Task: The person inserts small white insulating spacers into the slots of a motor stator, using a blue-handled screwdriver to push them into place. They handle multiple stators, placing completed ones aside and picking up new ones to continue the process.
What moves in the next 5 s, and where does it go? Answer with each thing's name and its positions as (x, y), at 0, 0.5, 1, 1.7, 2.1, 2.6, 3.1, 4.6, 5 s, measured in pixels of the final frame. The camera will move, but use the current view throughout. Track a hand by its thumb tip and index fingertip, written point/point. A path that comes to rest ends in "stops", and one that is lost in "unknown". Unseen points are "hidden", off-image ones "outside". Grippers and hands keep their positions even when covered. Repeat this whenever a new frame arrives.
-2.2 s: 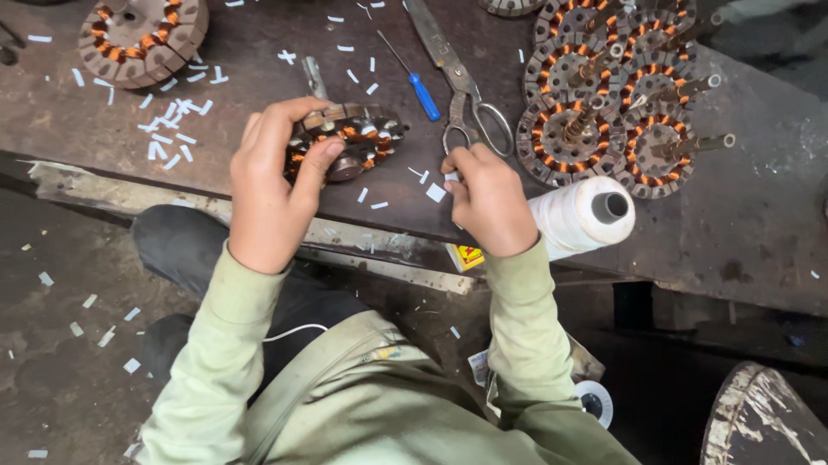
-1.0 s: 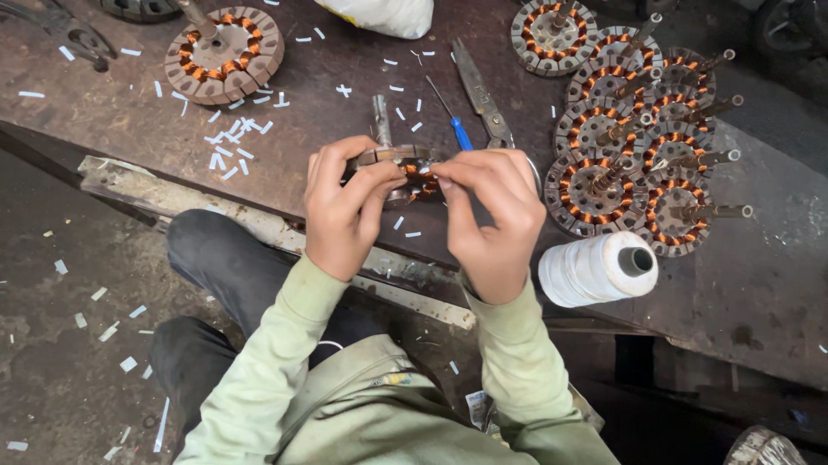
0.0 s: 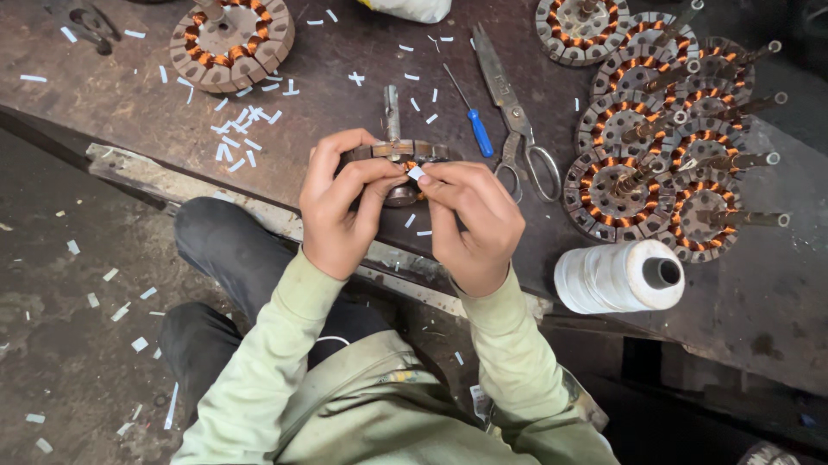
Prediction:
copper-wound motor stator with shaft: (399, 168) (401, 162) (400, 162) (406, 150) (398, 159) (402, 157) (398, 159) (369, 146) (384, 165)
small white insulating spacer: (470, 225) (470, 225) (470, 225) (470, 225) (470, 225) (470, 225) hidden (464, 213) (430, 166)
left hand: (393, 174)/(392, 163) (396, 175)/(397, 160) (402, 180)/(408, 164) (423, 166)/(414, 134) (419, 170)/(409, 139) (419, 168)/(407, 145) (414, 176)/(410, 139) (368, 132)/(356, 110) (383, 174)/(379, 140)
right hand: (430, 185)/(428, 182) (428, 180)/(420, 173) (438, 182)/(426, 175) (439, 166)/(434, 163) (434, 165)/(430, 163) (444, 167)/(440, 164) (429, 176)/(419, 158) (470, 219)/(478, 209) (446, 182)/(446, 174)

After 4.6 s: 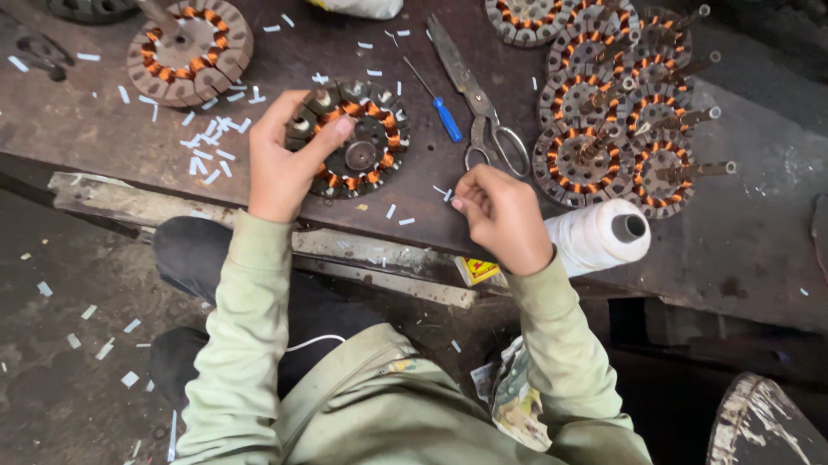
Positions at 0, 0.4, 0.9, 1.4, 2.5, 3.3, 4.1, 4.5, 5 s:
copper-wound motor stator with shaft: (349, 139) (366, 155) (360, 157) (361, 155) (347, 163) (353, 161) (351, 151) (349, 154) (358, 157)
small white insulating spacer: (449, 196) (411, 152) (383, 157) (381, 152) (393, 166) (388, 155) (380, 144) hidden hidden
left hand: (347, 126)/(332, 106) (367, 164)/(359, 131) (369, 168)/(362, 136) (374, 169)/(367, 137) (383, 176)/(372, 149) (379, 169)/(370, 143) (373, 161)/(362, 125) (380, 175)/(359, 141) (365, 182)/(353, 149)
right hand: (455, 200)/(462, 189) (428, 161)/(427, 152) (405, 164)/(396, 157) (402, 161)/(390, 159) (414, 173)/(409, 175) (418, 175)/(399, 166) (393, 171)/(375, 152) (403, 165)/(382, 158) (403, 161)/(396, 121)

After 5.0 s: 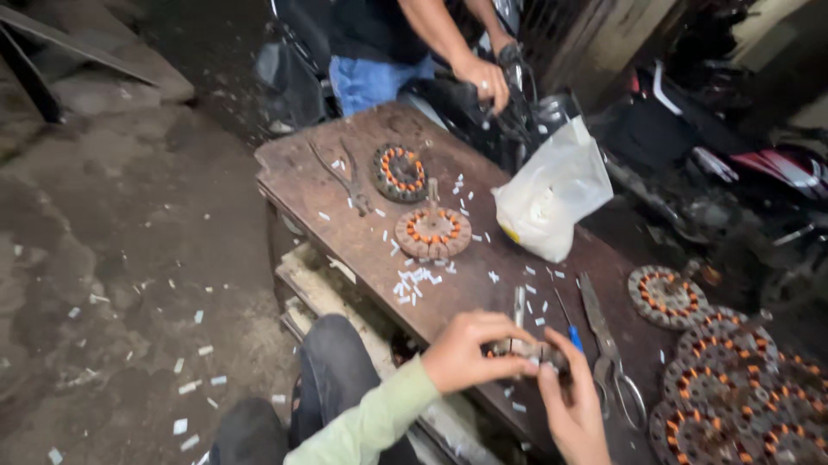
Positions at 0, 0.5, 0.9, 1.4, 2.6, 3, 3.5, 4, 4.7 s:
copper-wound motor stator with shaft: (520, 353) (519, 371) (519, 369) (535, 356) (543, 366) (535, 353) (545, 349) (533, 354) (535, 356)
small white insulating spacer: hidden (601, 462) (601, 462) hidden hidden hidden (590, 333) (580, 340) (577, 376)
left hand: (528, 373)/(527, 346) (520, 381)/(524, 358) (523, 380)/(524, 356) (537, 364)/(533, 335) (539, 368)/(546, 341) (530, 356)/(536, 335) (530, 346)/(535, 330) (524, 354)/(528, 342) (523, 353)/(530, 343)
right hand: (549, 372)/(553, 340) (515, 388)/(535, 366) (510, 389)/(535, 363) (548, 380)/(575, 353) (590, 443)/(596, 433) (582, 380)/(585, 370) (591, 332)/(586, 320) (583, 341)/(576, 329) (581, 372)/(589, 355)

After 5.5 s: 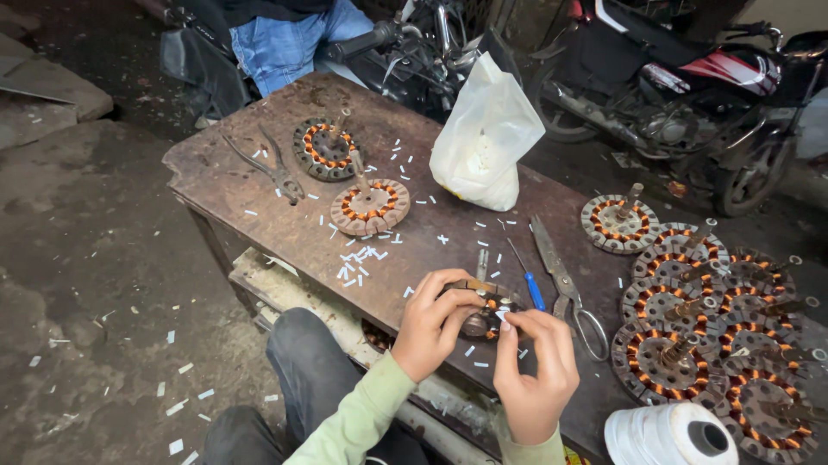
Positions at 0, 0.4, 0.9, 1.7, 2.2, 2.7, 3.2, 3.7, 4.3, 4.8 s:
copper-wound motor stator with shaft: (479, 307) (480, 306) (484, 303) (483, 304) (486, 307) (484, 305) (488, 308) (485, 318) (478, 341) (477, 351)
left hand: (472, 309)/(474, 298) (478, 314)/(476, 300) (473, 310)/(477, 301) (476, 314)/(476, 304) (473, 322)/(480, 313) (477, 321)/(483, 313) (489, 316)/(470, 302) (494, 332)/(484, 297) (484, 357)/(476, 323) (474, 368)/(475, 336)
right hand: (510, 324)/(515, 317) (513, 322)/(516, 316) (512, 319)/(514, 314) (506, 316)/(507, 314) (510, 318)/(513, 319) (509, 328)/(503, 316) (506, 333)/(502, 321) (489, 338)/(510, 299) (474, 374)/(496, 332) (473, 391)/(495, 340)

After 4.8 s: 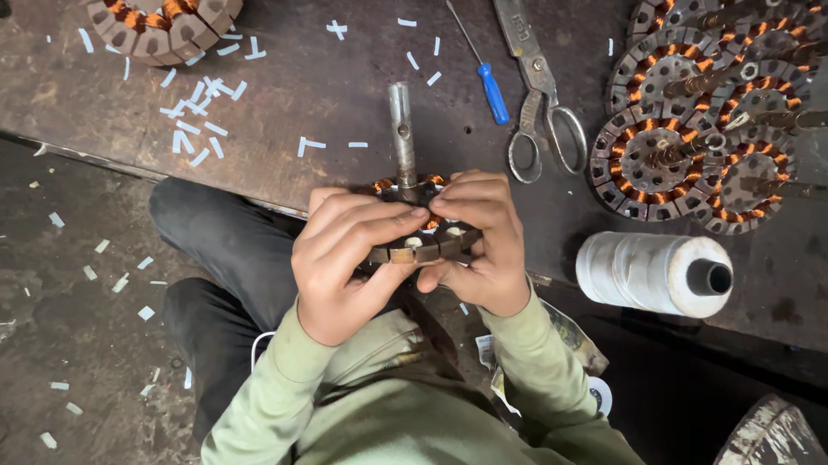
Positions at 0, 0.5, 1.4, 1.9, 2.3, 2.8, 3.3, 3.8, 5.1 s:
copper-wound motor stator with shaft: (417, 232) (411, 242) (426, 181) (414, 162) (411, 162) (407, 159) (418, 168) (434, 178) (364, 149)
blue-handled screwdriver: (485, 72) (485, 72) (484, 48) (451, 221) (440, 181) (427, 176) (441, 169) (471, 200) (423, 224)
left hand: (416, 257)/(411, 217) (410, 268)/(405, 221) (430, 197)/(417, 163) (414, 185)/(397, 138) (414, 183)/(396, 142) (412, 177)/(392, 141) (424, 190)/(409, 155) (441, 203)/(440, 163) (381, 169)/(358, 125)
right hand: (418, 287)/(443, 205) (408, 295)/(440, 212) (475, 51)/(494, 46) (468, 248)/(460, 208) (469, 233)/(448, 180) (460, 238)/(437, 180) (485, 239)/(449, 182) (487, 238)/(480, 200) (430, 230)/(412, 180)

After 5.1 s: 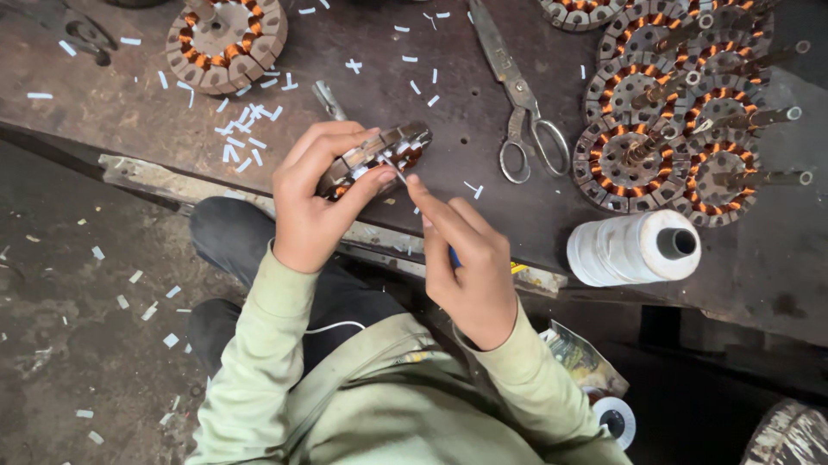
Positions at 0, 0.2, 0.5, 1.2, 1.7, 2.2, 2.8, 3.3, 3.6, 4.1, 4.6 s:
copper-wound motor stator with shaft: (375, 158) (380, 166) (397, 168) (365, 163) (370, 165) (367, 157) (430, 148) (404, 162) (401, 160) (391, 158) (391, 157)
blue-handled screwdriver: (427, 217) (410, 186) (468, 180) (458, 209) (432, 213) (397, 171) (520, 239) (556, 234) (532, 155) (489, 122) (467, 117)
left hand: (390, 174)/(370, 137) (393, 177)/(377, 143) (410, 183)/(399, 144) (381, 175)/(355, 131) (386, 177)/(371, 142) (382, 166)/(367, 127) (424, 155)/(425, 95) (409, 168)/(407, 124) (414, 171)/(400, 123) (410, 160)/(392, 133) (407, 160)/(389, 133)
right hand: (433, 223)/(415, 178) (436, 226)/(413, 178) (462, 185)/(435, 151) (459, 221)/(447, 193) (432, 217)/(421, 186) (406, 209)/(393, 169) (505, 246)/(517, 231) (613, 233)/(564, 229) (592, 131)/(566, 141) (521, 81)/(529, 107) (483, 95)/(514, 92)

